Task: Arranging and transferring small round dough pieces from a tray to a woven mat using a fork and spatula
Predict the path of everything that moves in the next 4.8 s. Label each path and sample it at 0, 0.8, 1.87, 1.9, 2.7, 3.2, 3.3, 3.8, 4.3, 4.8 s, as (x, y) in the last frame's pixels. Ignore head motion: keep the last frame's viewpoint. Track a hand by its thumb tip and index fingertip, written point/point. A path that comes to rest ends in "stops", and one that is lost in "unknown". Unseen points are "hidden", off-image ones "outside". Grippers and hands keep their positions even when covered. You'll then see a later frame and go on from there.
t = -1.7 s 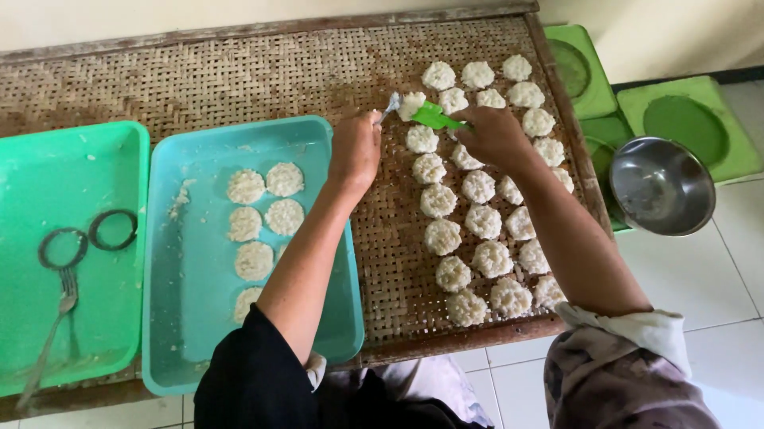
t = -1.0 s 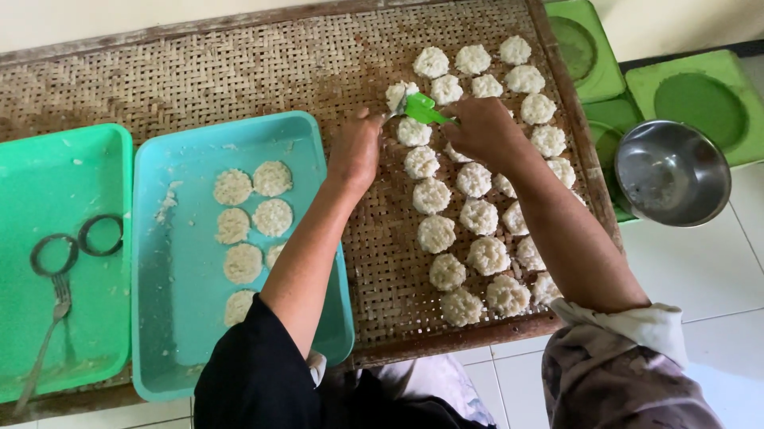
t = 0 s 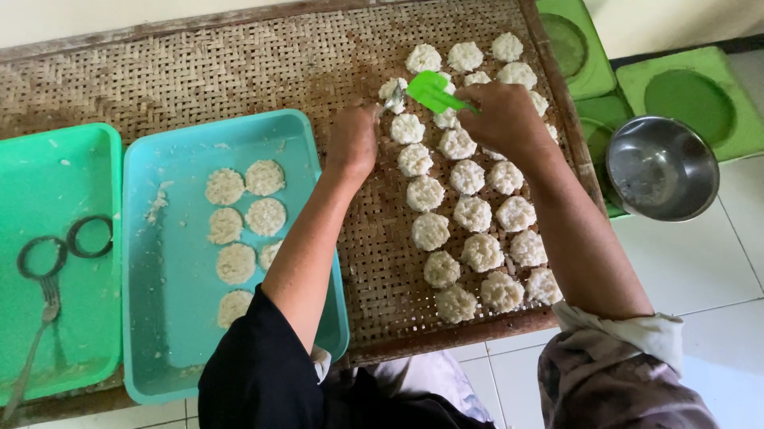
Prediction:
green plastic spatula: (442, 97) (434, 84) (439, 92) (439, 86) (438, 91) (434, 92) (432, 94) (430, 90) (426, 80) (423, 80)
metal fork: (389, 101) (380, 118) (382, 115) (383, 114) (358, 111) (376, 111) (375, 112) (369, 106) stops
left hand: (374, 110)/(381, 110) (365, 138)/(373, 122) (368, 134)/(374, 119) (367, 134)/(373, 118) (346, 132)/(352, 116) (364, 132)/(370, 115) (368, 130)/(373, 122) (359, 125)/(363, 113) (363, 127)/(367, 115) (359, 131)/(365, 116)
right hand: (464, 118)/(457, 106) (472, 92)/(458, 85) (481, 91)/(466, 86) (484, 89)/(468, 82) (482, 77)/(465, 79) (477, 96)/(461, 89) (476, 103)/(459, 94) (469, 88)/(456, 87) (463, 79)/(452, 80) (458, 72)/(448, 73)

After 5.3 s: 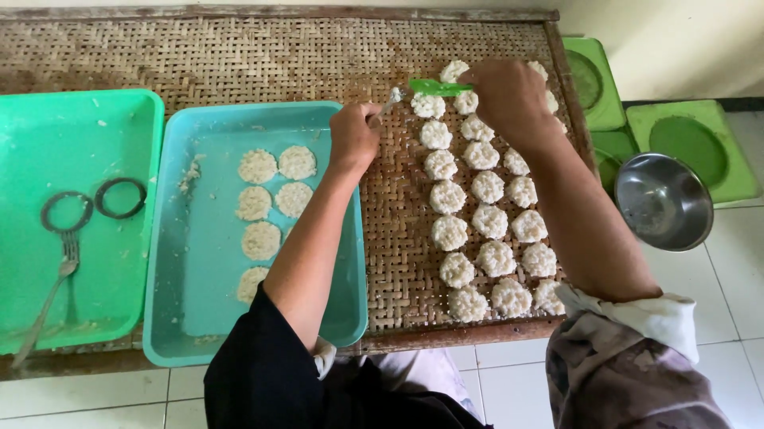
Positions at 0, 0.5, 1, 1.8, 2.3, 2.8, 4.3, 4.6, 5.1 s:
green plastic spatula: (442, 88) (441, 87) (447, 89) (456, 105) (459, 98) (454, 100) (468, 105) stops
metal fork: (387, 105) (387, 103) (392, 110) (398, 114) (396, 115) (399, 117) (402, 113) (399, 111) (388, 108)
left hand: (375, 128)/(380, 112) (374, 126)/(378, 110) (376, 130)/(385, 118) (385, 130)/(391, 121) (382, 132)/(389, 120) (386, 134)/(391, 122) (391, 130)/(394, 121) (387, 128)/(391, 120) (377, 128)/(380, 113)
right hand: (487, 81)/(468, 83) (487, 79)/(464, 79) (495, 80)/(474, 82) (495, 79)/(482, 86) (500, 76)/(487, 79) (495, 93)/(483, 95) (493, 120)/(485, 114) (498, 111)/(490, 104) (507, 106)/(497, 102)

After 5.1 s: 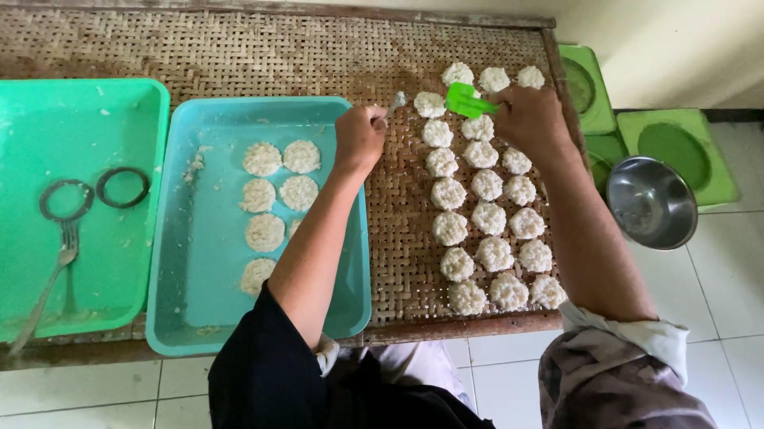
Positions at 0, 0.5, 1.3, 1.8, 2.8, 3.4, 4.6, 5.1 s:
green plastic spatula: (473, 104) (455, 78) (438, 84) (443, 100) (467, 108) (475, 98) (478, 100) (465, 93)
right hand: (509, 108)/(499, 105) (492, 69)/(477, 66) (487, 69)/(461, 74) (482, 91)/(474, 91) (510, 83)/(498, 84) (520, 79)/(505, 85) (524, 101)/(512, 98) (502, 93)/(492, 94)

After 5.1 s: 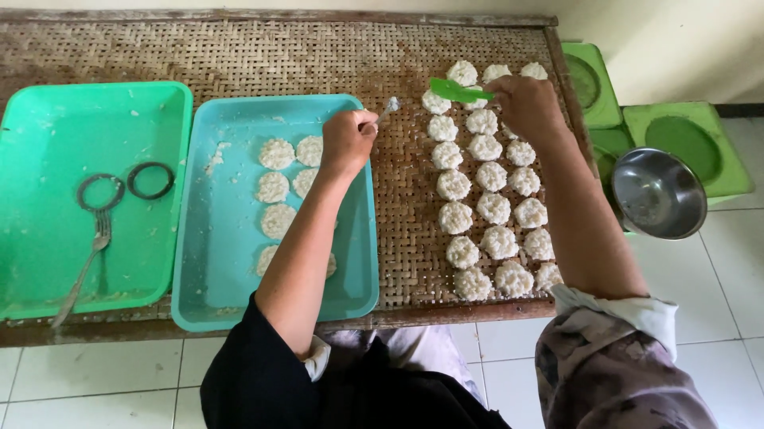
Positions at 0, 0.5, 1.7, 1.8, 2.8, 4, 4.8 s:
green plastic spatula: (462, 92) (477, 102) (474, 119) (471, 119) (487, 110) (463, 134) (476, 139)
metal fork: (383, 113) (378, 113) (367, 126) stops
left hand: (370, 130)/(374, 118) (367, 129)/(371, 119) (352, 142)/(359, 132) (352, 142)/(360, 134) (354, 142)/(360, 135) (351, 145)/(356, 136) (354, 147)/(360, 140)
right hand: (498, 91)/(488, 92) (513, 110)/(502, 105) (513, 114)/(503, 115) (508, 109)/(500, 112) (522, 102)/(515, 100) (489, 110)/(481, 110) (512, 115)/(516, 139)

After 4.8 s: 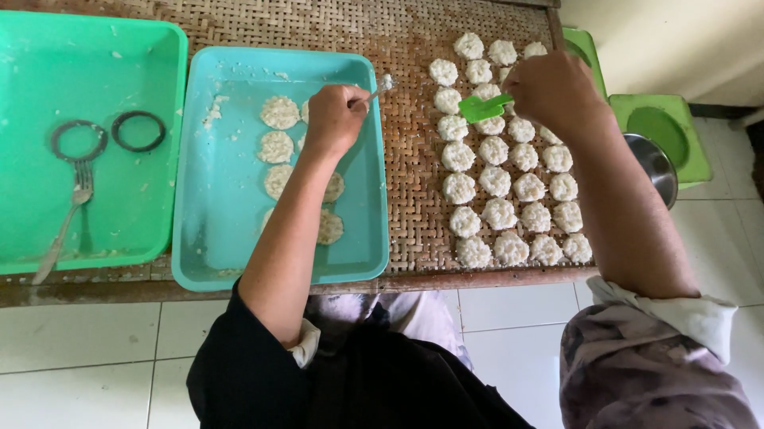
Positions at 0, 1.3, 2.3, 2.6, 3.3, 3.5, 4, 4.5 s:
green plastic spatula: (486, 107) (494, 116) (509, 105) (424, 107) (245, 41) (239, 55) (203, 53) (151, 93)
metal fork: (376, 91) (367, 113) (241, 150) (202, 186) (125, 196) (116, 195) stops
left hand: (362, 106)/(369, 100) (351, 132)/(356, 120) (229, 188)/(230, 171) (198, 223)/(194, 204) (140, 239)/(130, 219) (132, 242)/(127, 221) (137, 242)/(125, 220) (136, 241)/(119, 222)
right hand: (523, 84)/(525, 109) (538, 108)/(530, 115) (570, 134)/(558, 121) (483, 125)/(462, 102) (276, 8)/(266, 7) (263, 14)/(261, 20) (221, 21)/(213, 30) (180, 57)/(148, 64)

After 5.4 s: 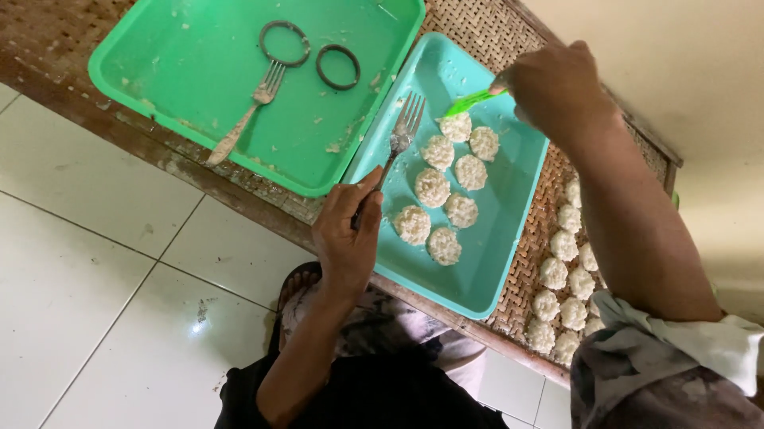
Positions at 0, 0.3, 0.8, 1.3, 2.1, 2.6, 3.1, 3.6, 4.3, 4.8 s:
green plastic spatula: (473, 100) (450, 61) (429, 89) (463, 94) (503, 107) (522, 134) (464, 148) (470, 145) (537, 218) (498, 224)
metal fork: (395, 153) (396, 154) (393, 149) (392, 152) (397, 153) (399, 149) (398, 155) (400, 157) (407, 162) (410, 168)
left hand: (382, 197)/(378, 170) (381, 198)/(379, 173) (381, 195)/(378, 172) (382, 197)/(377, 172) (384, 197)/(382, 174) (383, 195)/(383, 171) (383, 195)/(384, 174) (384, 198)/(386, 174) (389, 198)/(392, 176) (391, 201)/(395, 179)
right hand: (530, 85)/(500, 84) (509, 56)/(474, 45) (480, 79)/(453, 78) (533, 82)/(494, 78) (554, 121)/(532, 109) (560, 161)/(552, 144) (513, 144)/(495, 137) (509, 148)/(496, 140) (595, 226)/(581, 220) (560, 239)/(541, 226)

